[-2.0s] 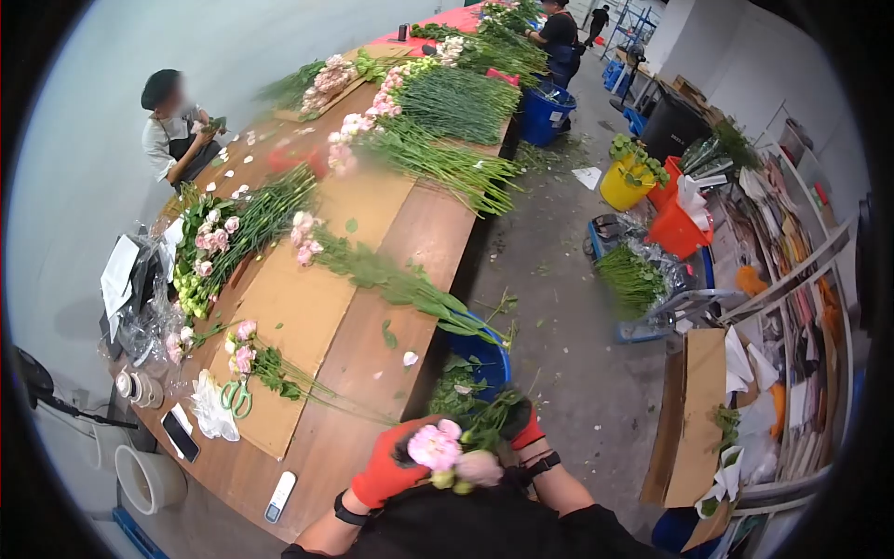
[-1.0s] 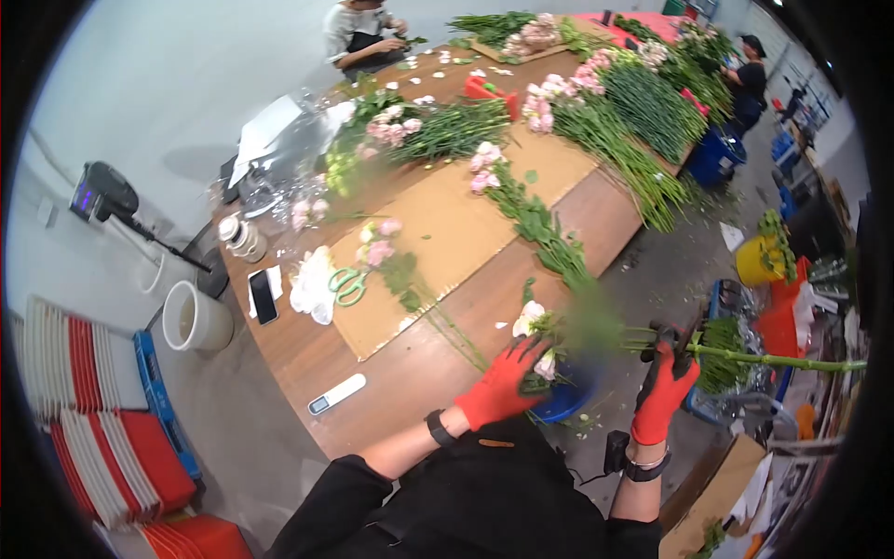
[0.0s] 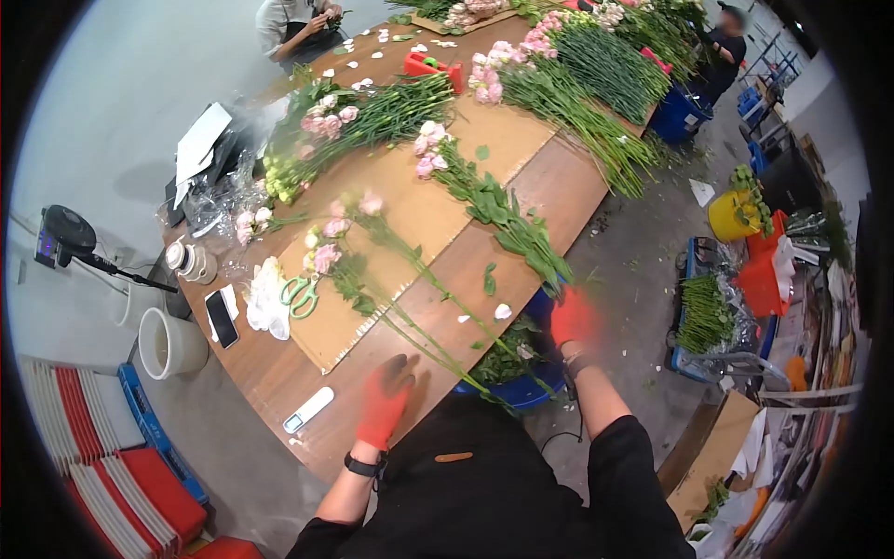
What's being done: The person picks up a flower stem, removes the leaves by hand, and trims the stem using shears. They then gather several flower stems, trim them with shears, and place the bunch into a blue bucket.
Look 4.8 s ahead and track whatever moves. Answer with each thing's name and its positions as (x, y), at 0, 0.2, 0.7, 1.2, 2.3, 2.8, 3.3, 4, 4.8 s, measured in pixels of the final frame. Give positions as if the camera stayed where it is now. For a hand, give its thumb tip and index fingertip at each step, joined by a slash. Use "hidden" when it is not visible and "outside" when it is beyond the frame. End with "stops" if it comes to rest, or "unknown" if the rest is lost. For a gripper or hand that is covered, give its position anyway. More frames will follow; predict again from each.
flower stem with three large pink blooms: (500, 217) (500, 217) (477, 243) (448, 326) (354, 247) (442, 277) (497, 352) (512, 452) (494, 456)
left hand: (410, 380)/(401, 358) (435, 386)/(428, 365) (417, 320)/(417, 303) (406, 266)/(425, 263) (252, 219)/(273, 194) (466, 334)/(451, 250) (496, 408)/(493, 353) (519, 473)/(541, 437) (518, 469)/(526, 436)
right hand: (556, 302)/(567, 284) (549, 310)/(561, 289) (556, 344)/(547, 328) (563, 391)/(571, 340) (538, 374)/(551, 346) (531, 377)/(549, 317) (533, 382)/(530, 356) (614, 425)/(622, 381) (621, 486)/(609, 469)

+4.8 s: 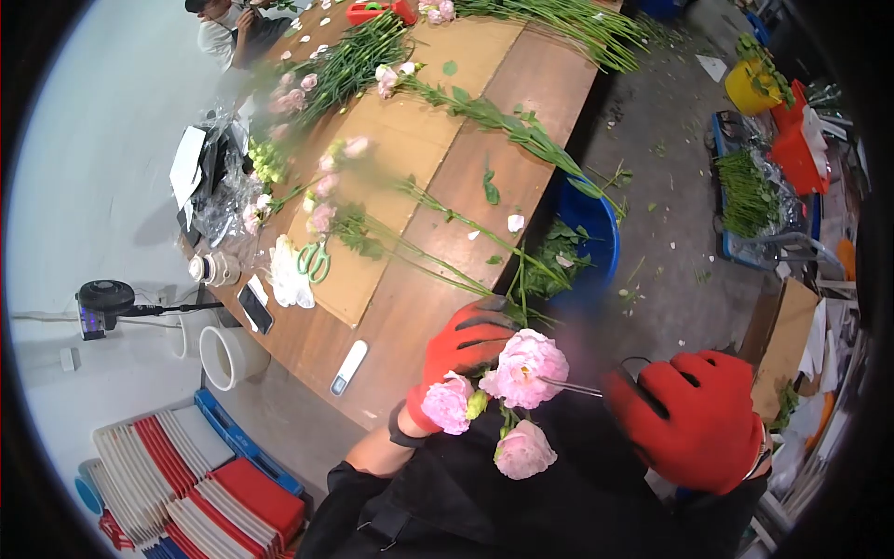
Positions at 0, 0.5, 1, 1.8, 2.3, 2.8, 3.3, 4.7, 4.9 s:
flower stem with three large pink blooms: (508, 377) (493, 370) (479, 366) (470, 358) (470, 368) (465, 374) (464, 372) (461, 368) (459, 366)
metal tweezers: (576, 389) (539, 372) (526, 367) (519, 379) (515, 386) (502, 389) (496, 378) (501, 379) (499, 356)
left hand: (512, 391)/(517, 348) (498, 381)/(491, 331) (480, 377)/(478, 335) (463, 361)/(472, 329) (468, 375)/(468, 337) (463, 377)/(468, 342) (468, 374)/(467, 340) (453, 378)/(465, 336) (454, 375)/(465, 337)
right hand: (640, 409)/(613, 386) (604, 413)/(577, 371) (591, 400)/(569, 366) (590, 375)/(569, 338) (591, 422)/(561, 391) (563, 414)/(537, 385) (551, 399)/(523, 379) (558, 431)/(528, 379) (563, 391)/(539, 360)

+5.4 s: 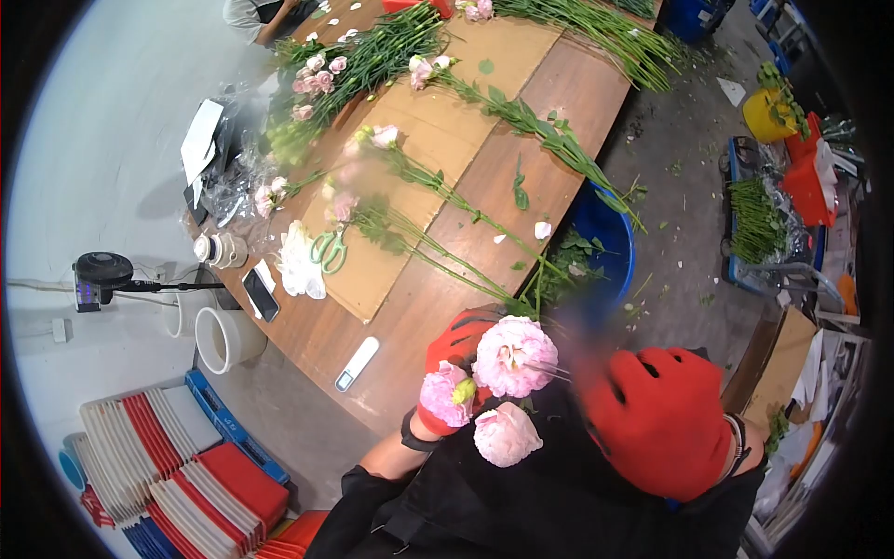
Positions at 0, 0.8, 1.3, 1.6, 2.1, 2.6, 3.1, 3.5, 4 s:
flower stem with three large pink blooms: (504, 370) (502, 372) (499, 373) (500, 379) (511, 379) (500, 382) (513, 378) (539, 383) (524, 370)
metal tweezers: (553, 370) (554, 377) (537, 392) (551, 395) (572, 400) (554, 395) (556, 378) (510, 334) (561, 281)
left hand: (504, 375)/(505, 341) (503, 374)/(504, 341) (496, 377)/(502, 342) (503, 386)/(505, 345) (513, 386)/(513, 353) (492, 387)/(499, 354) (514, 382)/(514, 343) (536, 375)/(559, 346) (524, 366)/(531, 312)
right hand: (605, 395)/(591, 373) (605, 416)/(585, 367) (599, 417)/(578, 388) (636, 395)/(622, 361) (618, 436)/(601, 393) (618, 439)/(601, 395) (611, 405)/(596, 380) (555, 380)/(547, 324) (579, 327)/(577, 300)

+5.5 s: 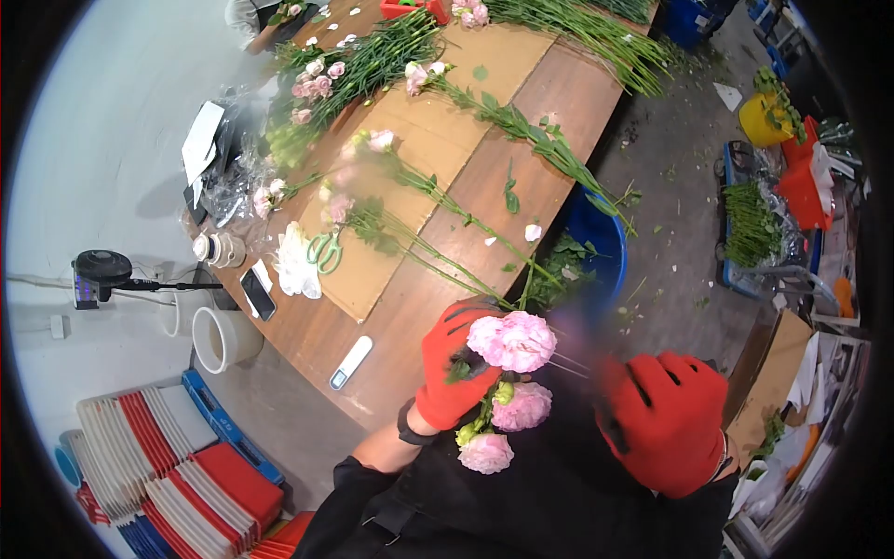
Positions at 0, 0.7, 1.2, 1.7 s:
right hand: (614, 405)/(602, 362) (615, 404)/(609, 360) (600, 401)/(595, 361) (596, 394)/(585, 366)

